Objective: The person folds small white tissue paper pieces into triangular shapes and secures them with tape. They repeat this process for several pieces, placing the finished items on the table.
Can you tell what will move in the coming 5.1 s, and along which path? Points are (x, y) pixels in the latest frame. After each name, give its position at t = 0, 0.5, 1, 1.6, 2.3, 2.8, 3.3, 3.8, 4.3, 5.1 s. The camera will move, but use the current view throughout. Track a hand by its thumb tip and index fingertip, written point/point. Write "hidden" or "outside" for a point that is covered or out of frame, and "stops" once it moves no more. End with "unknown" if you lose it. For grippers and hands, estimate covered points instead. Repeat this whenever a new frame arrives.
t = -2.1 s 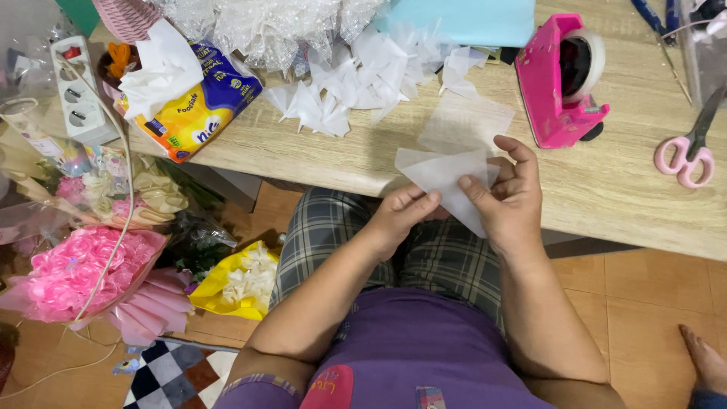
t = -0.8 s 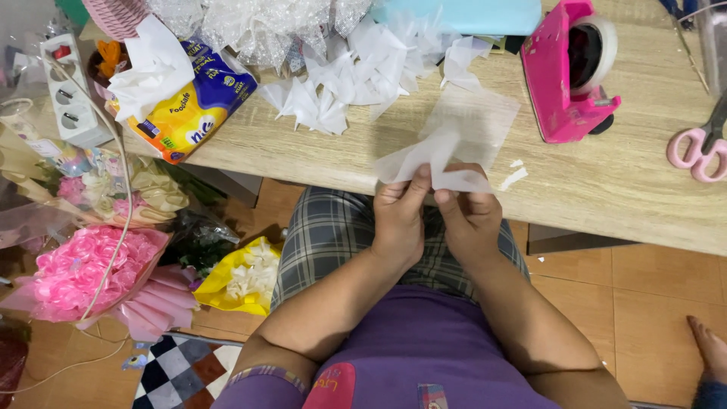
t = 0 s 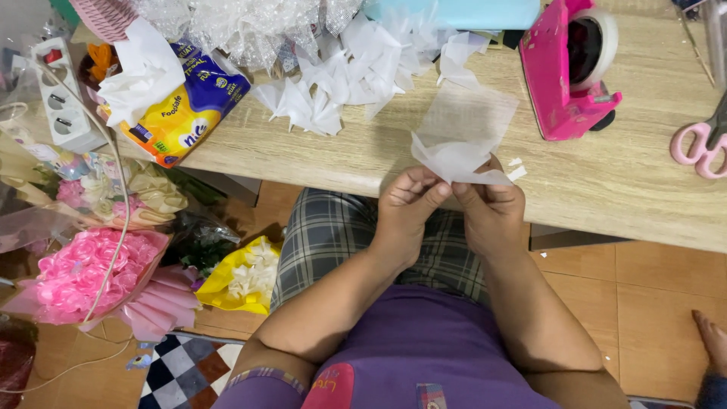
white tissue paper piece: (457, 160) (474, 178) (462, 186) (542, 101) (548, 89) (551, 85) (539, 103) (506, 152) (472, 158) (476, 161)
left hand: (451, 184)/(441, 174) (452, 192)/(460, 186) (448, 191)/(453, 194) (553, 135)/(549, 114) (577, 109)/(584, 96) (581, 101)/(588, 99) (543, 138)/(534, 143) (484, 167)/(493, 166) (460, 166)/(468, 169) (459, 193)/(442, 146)
right hand: (455, 178)/(457, 174) (457, 184)/(475, 176) (461, 187)/(467, 188) (593, 83)/(592, 99) (605, 108)/(602, 125) (593, 117)/(592, 125) (572, 161)/(563, 167) (497, 170)/(509, 168) (459, 181)/(476, 158) (448, 188)/(460, 170)

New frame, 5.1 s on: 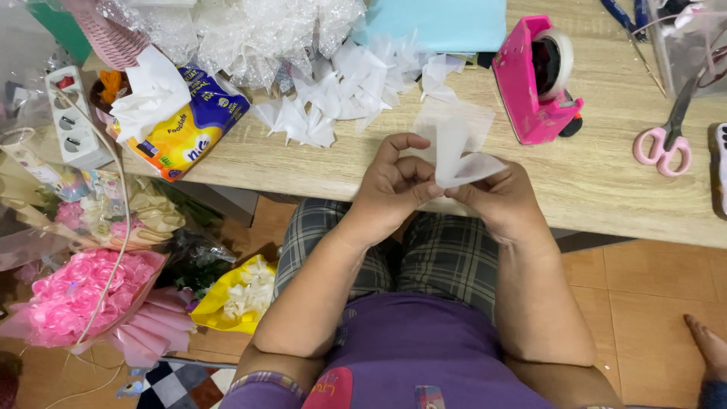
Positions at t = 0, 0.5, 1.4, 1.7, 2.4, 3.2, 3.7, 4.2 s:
white tissue paper piece: (459, 159) (468, 172) (452, 217) (443, 197) (404, 179) (399, 183) (403, 189) (418, 164)
left hand: (445, 187)/(428, 147) (453, 185)/(444, 173) (438, 198)/(434, 191) (439, 190)/(436, 185) (412, 196)/(407, 187) (406, 198)/(406, 192) (405, 197)/(399, 190) (412, 192)/(404, 187)
right hand: (436, 186)/(446, 170) (451, 185)/(459, 178) (449, 213)/(451, 205) (441, 197)/(448, 194) (415, 180)/(420, 180) (400, 194)/(405, 190) (397, 197)/(404, 194) (410, 188)/(426, 177)

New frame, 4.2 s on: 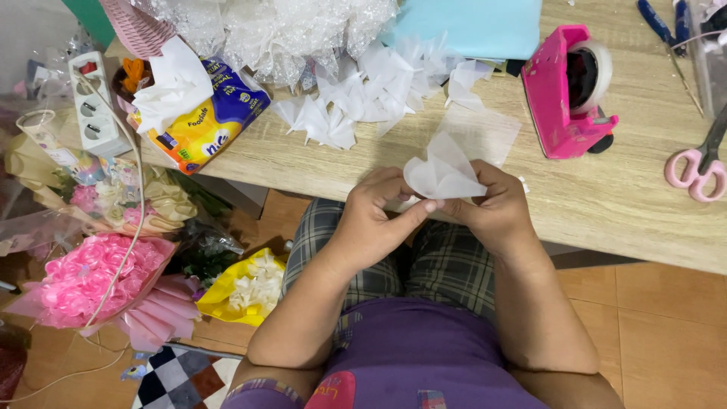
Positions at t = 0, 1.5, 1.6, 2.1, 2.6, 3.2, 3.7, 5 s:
white tissue paper piece: (443, 173) (457, 199) (473, 194) (474, 201) (386, 83) hidden hidden hidden
white tissue paper piece: (478, 134) (478, 134) (478, 134) (478, 134) (478, 134) (478, 146) (484, 130) (425, 161)
left hand: (436, 202)/(427, 196) (456, 250)/(460, 207) (461, 253)/(462, 203) (464, 248)/(466, 216) (374, 132)/(373, 132) (358, 107)/(349, 111) (349, 114)/(338, 122) (368, 134)/(421, 142)
right hand: (431, 196)/(448, 186) (439, 216)/(483, 133) (431, 226)/(479, 132) (434, 228)/(482, 124) (447, 176)/(472, 131) (475, 169)/(481, 168) (499, 157)/(503, 160) (433, 197)/(435, 187)

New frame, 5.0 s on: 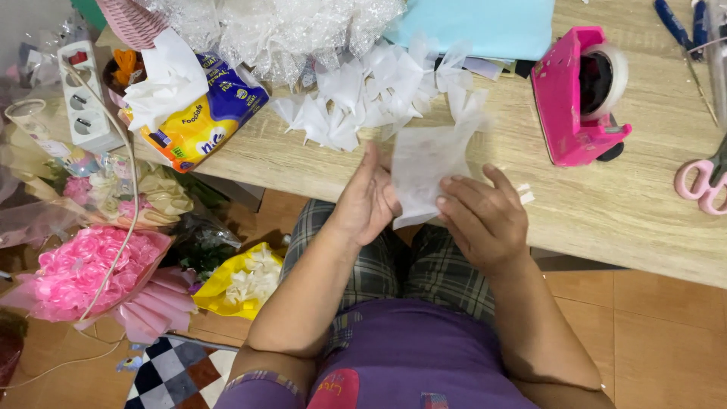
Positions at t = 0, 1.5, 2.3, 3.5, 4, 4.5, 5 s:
white tissue paper piece: (429, 173) (431, 174) (443, 174) (416, 196) (444, 183) stops
left hand: (370, 140)/(426, 150) (420, 179)/(420, 173) (436, 189)/(432, 170) (409, 181)/(414, 170) (432, 193)/(433, 184) (439, 197)/(431, 187) (437, 197)/(412, 180)
right hand: (436, 208)/(438, 198) (468, 192)/(521, 147) (447, 188)/(446, 176) (435, 215)/(436, 207) (441, 204)/(445, 202) (452, 198)/(463, 185) (445, 201)/(452, 193)

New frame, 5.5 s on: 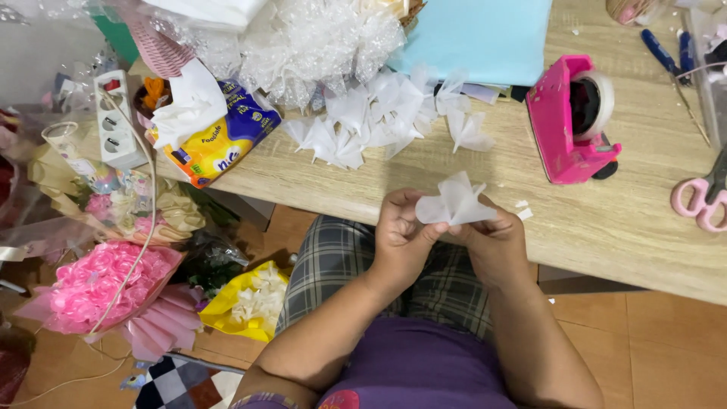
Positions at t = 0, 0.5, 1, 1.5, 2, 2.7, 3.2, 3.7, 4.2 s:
left hand: (445, 219)/(418, 192) (448, 223)/(446, 215) (450, 236)/(448, 225) (447, 220)/(446, 221) (455, 225)/(454, 227) stops
right hand: (447, 225)/(457, 209) (446, 224)/(454, 217) (446, 230)/(458, 211) (508, 194)/(524, 171) (606, 138)/(607, 152) (623, 143)/(617, 154) (620, 149)/(620, 158) (613, 155)/(615, 160) (606, 157)/(606, 161)

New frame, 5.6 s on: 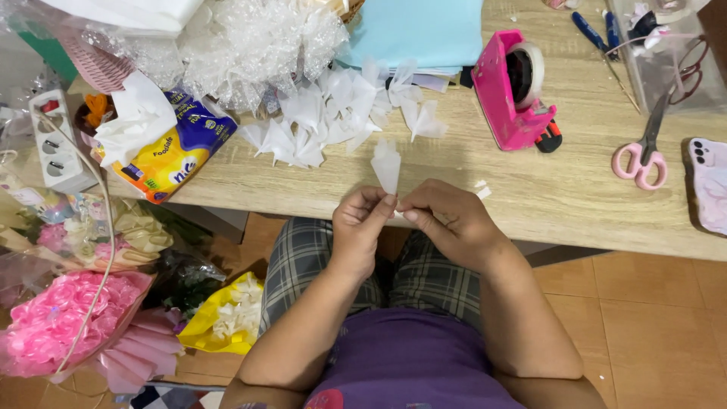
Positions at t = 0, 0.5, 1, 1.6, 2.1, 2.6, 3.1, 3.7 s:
white tissue paper piece: (386, 167) (404, 176) (409, 178) (392, 174) (410, 185) (417, 190) (411, 183) (411, 193)
left hand: (390, 196)/(387, 195) (402, 204)/(400, 201) (404, 203)/(400, 202) (388, 196)/(385, 194) (406, 208)/(404, 205) (407, 216)/(407, 214) (408, 212)/(407, 212) (409, 218)/(403, 207)
right hand: (405, 206)/(398, 208) (408, 201)/(407, 204) (412, 195)/(410, 199) (413, 213)/(421, 176) (412, 210)/(434, 184) (420, 214)/(439, 189) (422, 211)/(449, 185) (415, 208)/(437, 200)

